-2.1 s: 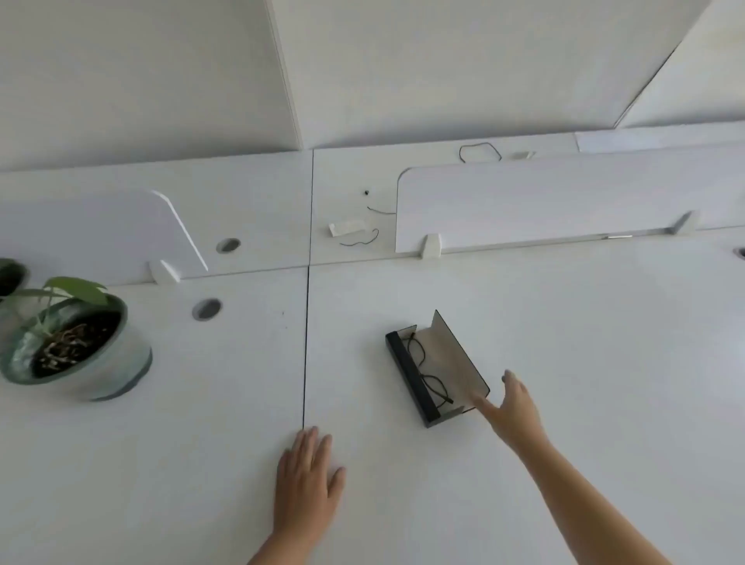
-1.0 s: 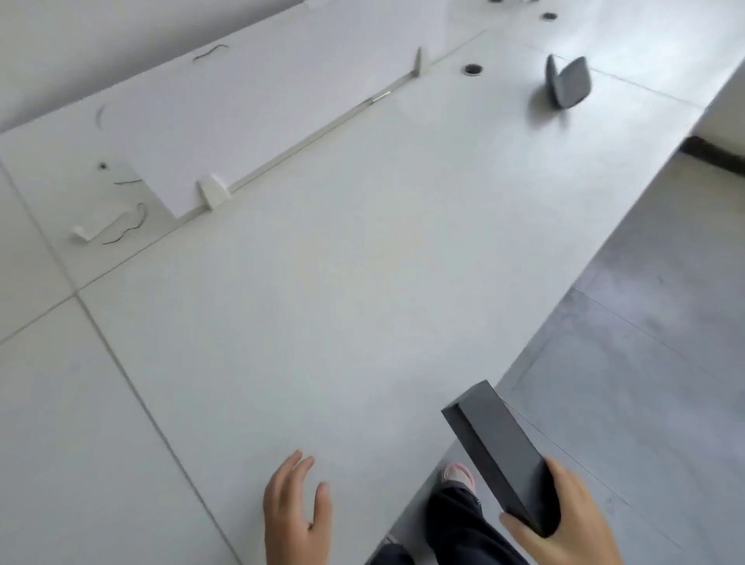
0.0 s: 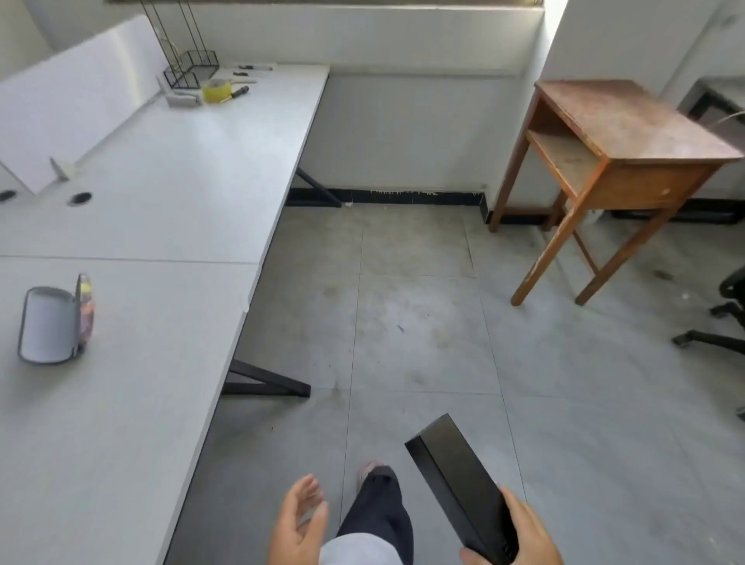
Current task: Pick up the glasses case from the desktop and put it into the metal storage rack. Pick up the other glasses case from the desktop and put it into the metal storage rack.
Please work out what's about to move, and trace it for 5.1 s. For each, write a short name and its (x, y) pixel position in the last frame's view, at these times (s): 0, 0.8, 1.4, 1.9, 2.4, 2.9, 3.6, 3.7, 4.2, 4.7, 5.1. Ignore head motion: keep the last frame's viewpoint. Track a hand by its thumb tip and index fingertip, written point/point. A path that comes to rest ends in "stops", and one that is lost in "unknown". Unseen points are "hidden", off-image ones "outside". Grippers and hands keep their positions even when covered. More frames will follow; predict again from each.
black rectangular glasses case: (461, 489) (407, 149) (349, 82) (313, 52) (267, 26) (194, 19) (185, 50) (185, 49) (186, 51) (205, 12) hidden
left hand: (327, 499)/(328, 472) (356, 181)/(351, 178) (309, 115)/(305, 105) (287, 96)/(281, 89) (265, 49)/(257, 48) (199, 42)/(181, 43) (189, 73)/(184, 75) (189, 73)/(184, 76) (187, 73)/(177, 77) (257, 54)/(251, 58) (341, 108)/(335, 102)
right hand: (463, 546)/(480, 475) (423, 174)/(416, 149) (357, 109)/(361, 97) (324, 69)/(321, 72) (285, 50)/(264, 46) (204, 33)/(195, 24) (192, 61)/(194, 62) (192, 61)/(193, 61) (192, 61)/(190, 59) (257, 44)/(252, 45) (325, 70)/(318, 80)

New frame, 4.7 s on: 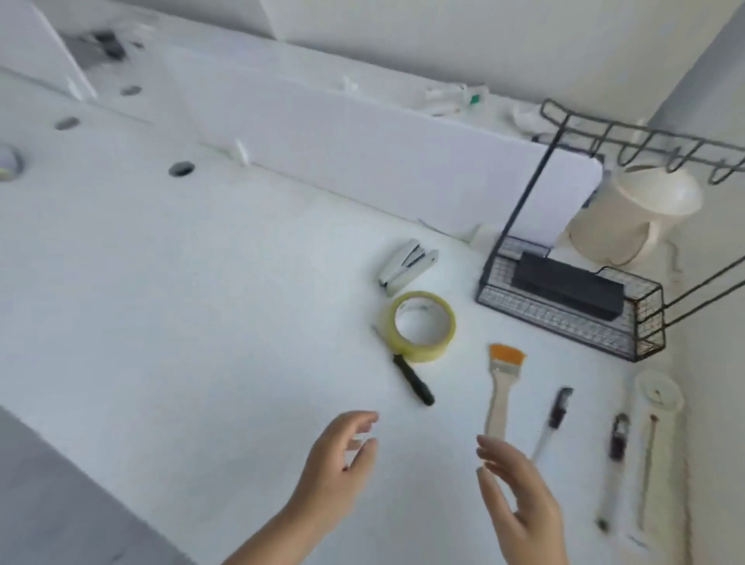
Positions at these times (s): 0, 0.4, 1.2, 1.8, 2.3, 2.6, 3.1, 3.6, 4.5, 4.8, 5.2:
colorful cartoon glasses case: (7, 162) (7, 162) (7, 162) (7, 162) (7, 162) (7, 162) outside outside outside outside outside
left hand: (379, 448)/(393, 425) outside outside outside outside outside outside outside outside outside outside
right hand: (467, 469)/(469, 446) outside outside outside outside outside outside outside outside outside outside

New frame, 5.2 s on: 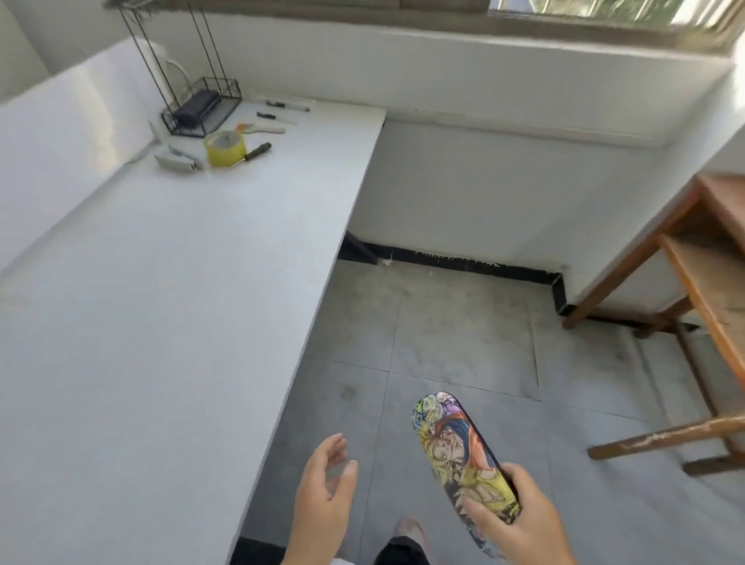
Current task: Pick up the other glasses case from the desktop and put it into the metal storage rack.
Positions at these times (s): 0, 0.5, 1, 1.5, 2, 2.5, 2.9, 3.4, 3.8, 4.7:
colorful cartoon glasses case: (464, 468) (480, 283) (449, 163) (393, 104) (329, 100) (275, 74) (201, 82) (195, 97) stops
left hand: (350, 466)/(349, 440) (379, 286)/(378, 268) (384, 180)/(384, 161) (363, 134)/(355, 125) (327, 94)/(320, 98) (282, 68)/(265, 77) (211, 90)/(178, 88) (196, 106)/(166, 101) (196, 104)/(170, 102) (225, 88)/(208, 94)
right hand: (459, 506)/(481, 486) (474, 303)/(485, 289) (447, 172)/(455, 161) (401, 111)/(401, 97) (334, 98)/(335, 89) (267, 64)/(253, 48) (203, 66)/(203, 66) (202, 91)/(207, 85) (197, 85)/(193, 74) (247, 72)/(245, 79)

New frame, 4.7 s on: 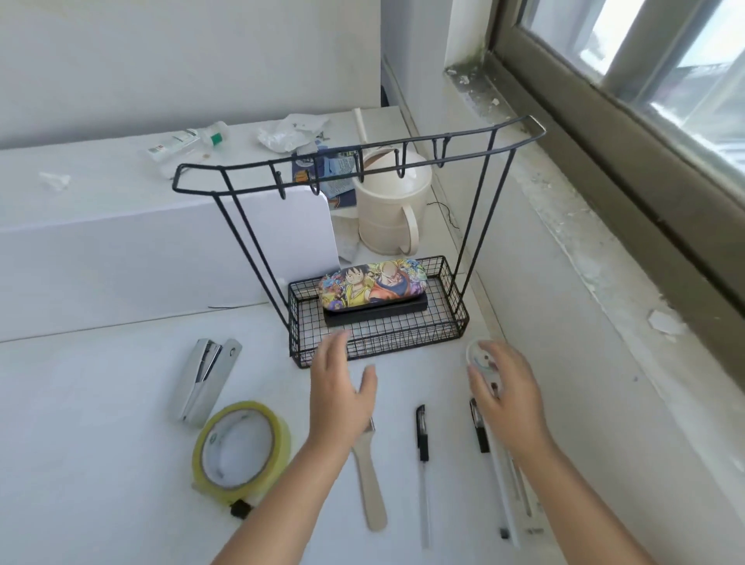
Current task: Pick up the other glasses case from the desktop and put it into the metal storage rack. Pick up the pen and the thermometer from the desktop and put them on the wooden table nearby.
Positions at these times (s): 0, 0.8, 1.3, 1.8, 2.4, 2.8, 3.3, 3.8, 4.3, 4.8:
clear pen with black cap: (424, 472) (431, 431) (443, 458) outside hidden hidden hidden hidden hidden hidden
clear pen with black cap: (490, 468) (490, 468) (467, 549) outside hidden hidden hidden hidden hidden hidden
white thermometer: (512, 448) (515, 450) (550, 529) outside hidden hidden hidden hidden hidden hidden
left hand: (371, 363)/(348, 335) (491, 487)/(438, 431) outside/(450, 550) outside unknown
right hand: (469, 364)/(473, 349) (516, 538)/(545, 481) outside outside unknown

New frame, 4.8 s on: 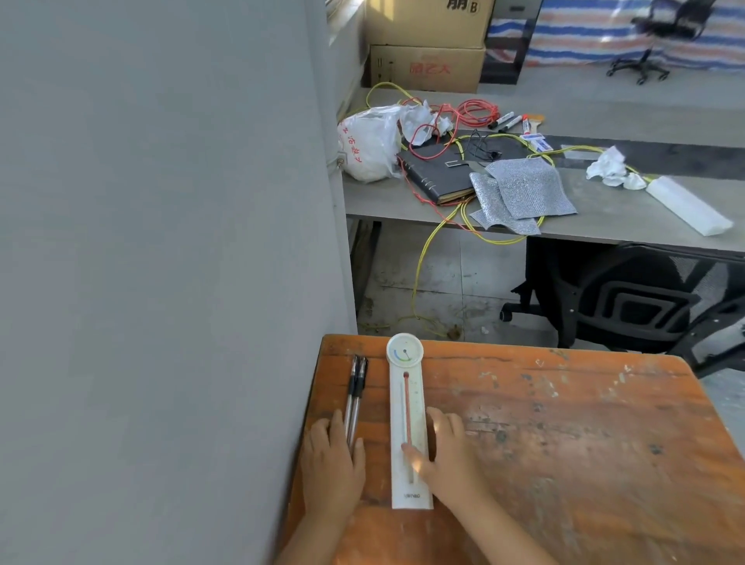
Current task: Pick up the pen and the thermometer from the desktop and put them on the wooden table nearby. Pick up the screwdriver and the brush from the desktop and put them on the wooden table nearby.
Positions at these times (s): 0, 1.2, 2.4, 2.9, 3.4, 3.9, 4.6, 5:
black-handled screwdriver: hidden hidden hidden hidden hidden hidden outside (450, 474)
wooden brush with orange bristles: hidden hidden hidden hidden hidden hidden outside (555, 499)

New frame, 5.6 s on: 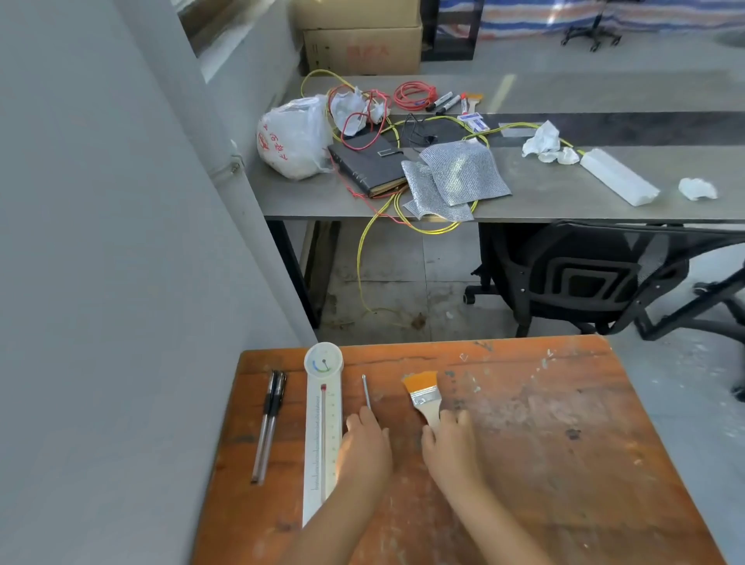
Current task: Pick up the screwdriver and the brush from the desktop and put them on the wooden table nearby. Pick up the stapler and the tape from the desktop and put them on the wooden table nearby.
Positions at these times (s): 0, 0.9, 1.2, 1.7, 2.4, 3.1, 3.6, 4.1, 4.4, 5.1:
black-handled screwdriver: (369, 408) (363, 433) (363, 433) (363, 433) hidden hidden hidden hidden hidden hidden
wooden brush with orange bristles: (428, 407) (413, 422) (413, 422) (413, 422) hidden hidden hidden hidden hidden hidden
left hand: (384, 421)/(366, 410) (373, 457)/(353, 425) outside outside unknown
right hand: (427, 430)/(440, 432) (427, 475)/(437, 442) outside outside unknown

